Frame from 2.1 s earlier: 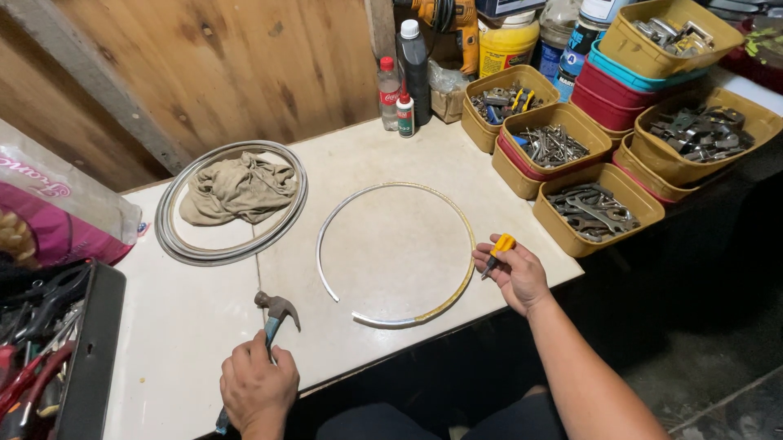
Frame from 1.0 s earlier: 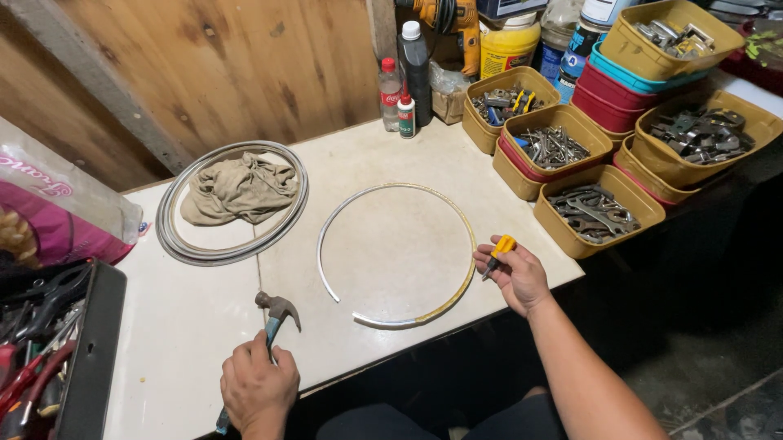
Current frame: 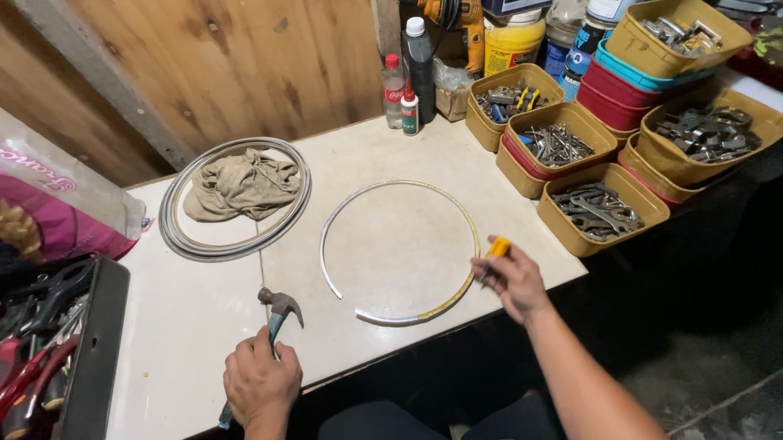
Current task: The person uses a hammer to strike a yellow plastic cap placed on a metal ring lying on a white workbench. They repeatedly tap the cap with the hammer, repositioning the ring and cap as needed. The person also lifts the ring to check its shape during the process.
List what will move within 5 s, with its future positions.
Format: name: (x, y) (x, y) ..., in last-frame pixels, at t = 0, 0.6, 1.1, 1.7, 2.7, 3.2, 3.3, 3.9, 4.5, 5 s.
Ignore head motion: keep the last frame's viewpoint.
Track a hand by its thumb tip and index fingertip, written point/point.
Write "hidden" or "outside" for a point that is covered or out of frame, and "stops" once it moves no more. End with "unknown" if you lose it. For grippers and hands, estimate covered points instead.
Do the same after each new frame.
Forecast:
claw hammer with blue and black handle: (272, 332) (273, 330) (273, 330) (272, 331) (273, 330) (272, 331) (272, 331) (279, 351) (324, 350) (366, 348)
stubby yellow-handled screwdriver: (497, 251) (455, 285) (454, 285) (454, 286) (454, 287) stops
left hand: (277, 347)/(264, 329) (279, 347)/(266, 329) (279, 347)/(265, 328) (279, 347)/(265, 329) (279, 347)/(265, 328) (279, 349)/(261, 328) (279, 351)/(261, 329) (275, 376)/(269, 353) (326, 373)/(319, 344) (366, 373)/(363, 345)
right hand: (491, 259)/(489, 241) (448, 297)/(450, 275) (447, 297)/(450, 277) (447, 298)/(451, 278) (443, 303)/(447, 281) stops

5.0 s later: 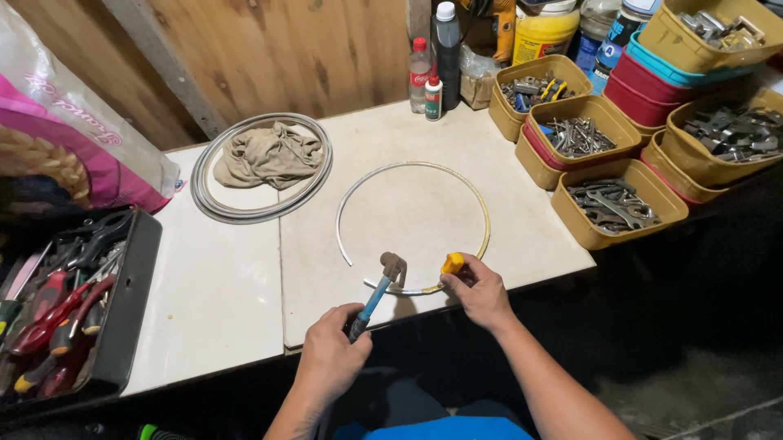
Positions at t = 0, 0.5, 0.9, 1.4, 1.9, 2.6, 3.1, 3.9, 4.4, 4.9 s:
claw hammer with blue and black handle: (367, 312) (367, 318) (366, 319) (364, 319) (385, 309) (414, 284) (409, 277) (414, 284) (418, 281) (415, 275)
left hand: (364, 334)/(365, 309) (364, 340)/(363, 315) (363, 341)/(363, 317) (361, 340)/(362, 316) (383, 331)/(384, 303) (405, 321)/(412, 276) (398, 314)/(402, 273) (404, 319)/(410, 280) (396, 327)/(413, 281) (397, 314)/(407, 274)
right hand: (442, 277)/(448, 259) (442, 277)/(447, 260) (441, 278)/(447, 260) (439, 279)/(446, 260) (436, 280)/(440, 264) (433, 288)/(436, 269) (436, 280)/(441, 270) (433, 285)/(440, 272) (432, 283)/(435, 268) (436, 281)/(442, 273)

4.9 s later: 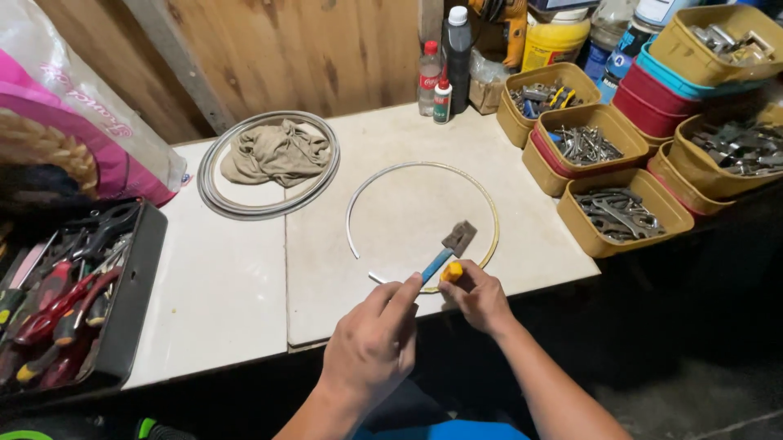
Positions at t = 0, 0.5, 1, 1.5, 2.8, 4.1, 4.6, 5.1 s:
claw hammer with blue and black handle: (425, 276) (414, 279) (418, 282) (425, 279) (416, 277) (299, 321) stops
left hand: (405, 314)/(417, 275) (399, 312)/(407, 277) (402, 315)/(411, 279) (405, 313)/(420, 276) (400, 309)/(408, 276) (298, 342)/(293, 318) stops

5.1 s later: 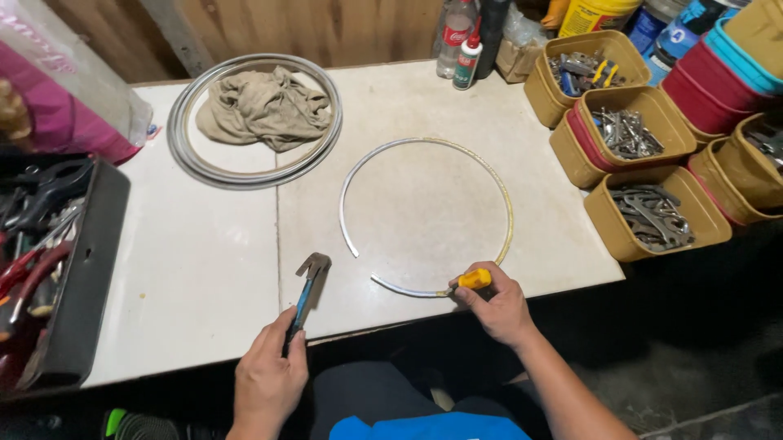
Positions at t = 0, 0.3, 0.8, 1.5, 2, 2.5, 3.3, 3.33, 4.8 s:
claw hammer with blue and black handle: (301, 308) (289, 290) (272, 253) stops
stubby yellow-handled screwdriver: (472, 280) (479, 276) (516, 257) (521, 247) (516, 246) (517, 246) (572, 285) (577, 285) (653, 341)
open silver and gold metal ring: (426, 216) (426, 216) (426, 216) (426, 216) (426, 216) (426, 216) (441, 218) (443, 218) (497, 203)
left hand: (298, 335)/(292, 307) (288, 315)/(291, 290) (271, 279)/(273, 259) (302, 283)/(301, 271) (315, 292)/(313, 276) (313, 289)/(309, 275) (417, 298)/(421, 284) (410, 299)/(423, 282) (392, 335)/(359, 280)
right hand: (458, 290)/(466, 279) (464, 284)/(471, 274) (517, 256)/(504, 265) (524, 242)/(509, 253) (519, 241)/(505, 251) (520, 241)/(503, 250) (551, 287)/(557, 290) (557, 287)/(562, 289) (601, 334)/(605, 302)

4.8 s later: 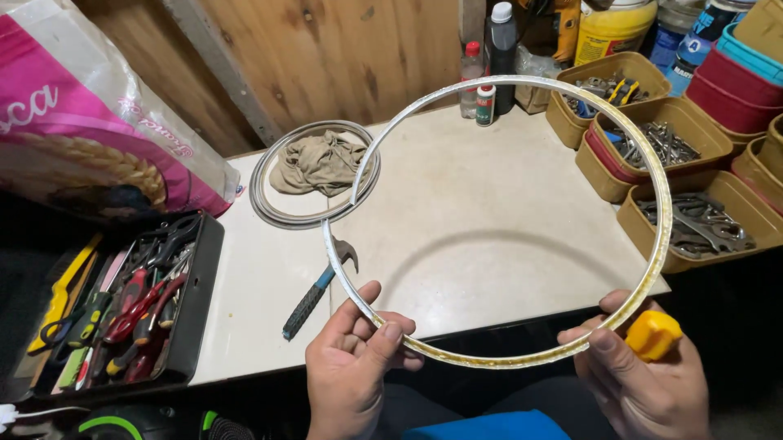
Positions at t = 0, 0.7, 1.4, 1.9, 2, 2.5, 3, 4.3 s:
stubby yellow-handled screwdriver: (651, 336) (651, 355) (618, 383) (612, 380) (610, 381) (615, 356) (617, 343) (600, 338)
open silver and gold metal ring: (499, 221) (523, 216) (562, 154) (553, 172) (551, 173) (523, 228) (504, 250) (460, 280)
left hand: (396, 326)/(376, 287) (388, 325)/(376, 287) (441, 338)/(433, 311) (439, 339)/(431, 311) (438, 339)/(430, 310) (443, 341)/(437, 318) (446, 346)/(442, 324) (445, 370)/(447, 358)
right hand: (597, 331)/(604, 302) (592, 369)/(606, 326) (552, 377)/(575, 354) (547, 378)/(573, 354) (545, 378)/(572, 355) (559, 362)/(576, 334) (568, 340)/(578, 320) (570, 339)/(561, 323)

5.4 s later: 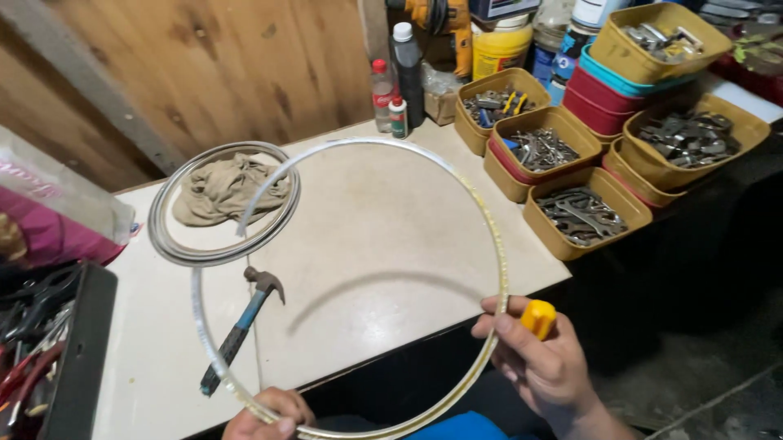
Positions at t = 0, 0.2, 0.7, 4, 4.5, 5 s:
open silver and gold metal ring: (350, 288) (338, 292) (333, 292) (347, 319) (331, 321) (354, 345)
left hand: (294, 428)/(297, 422) (282, 430)/(287, 426) (270, 430)/(285, 423) unknown
right hand: (501, 315)/(486, 303) (490, 322)/(480, 311) (487, 325)/(478, 318) (492, 324)/(485, 318) (503, 326)/(488, 318) (504, 324)/(493, 333)

